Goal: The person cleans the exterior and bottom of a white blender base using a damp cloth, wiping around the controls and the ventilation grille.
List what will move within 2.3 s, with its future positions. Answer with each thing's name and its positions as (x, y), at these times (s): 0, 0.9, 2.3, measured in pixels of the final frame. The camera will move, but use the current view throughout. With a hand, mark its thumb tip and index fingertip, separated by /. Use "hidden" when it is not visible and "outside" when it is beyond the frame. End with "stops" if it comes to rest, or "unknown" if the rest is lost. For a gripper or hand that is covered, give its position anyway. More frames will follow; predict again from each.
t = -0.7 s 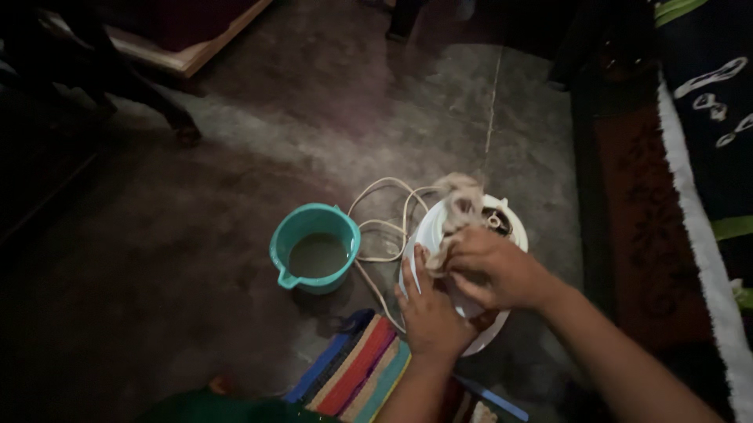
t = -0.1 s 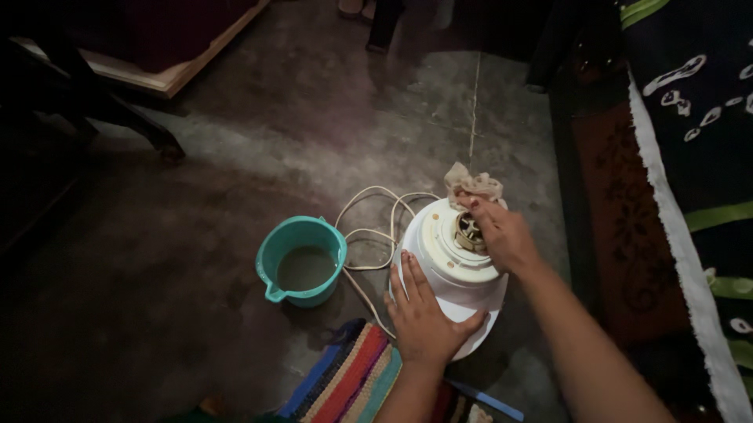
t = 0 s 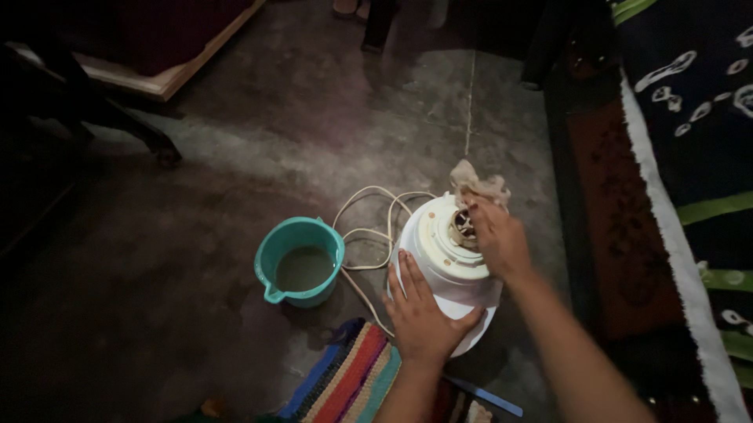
beige cleaning cloth: (480, 188) (447, 241) (459, 289)
left hand: (484, 309)/(403, 256) (447, 293)/(416, 257) (417, 296)/(376, 278)
right hand: (475, 211)/(468, 200) (427, 290)/(431, 253) (418, 323)/(422, 307)

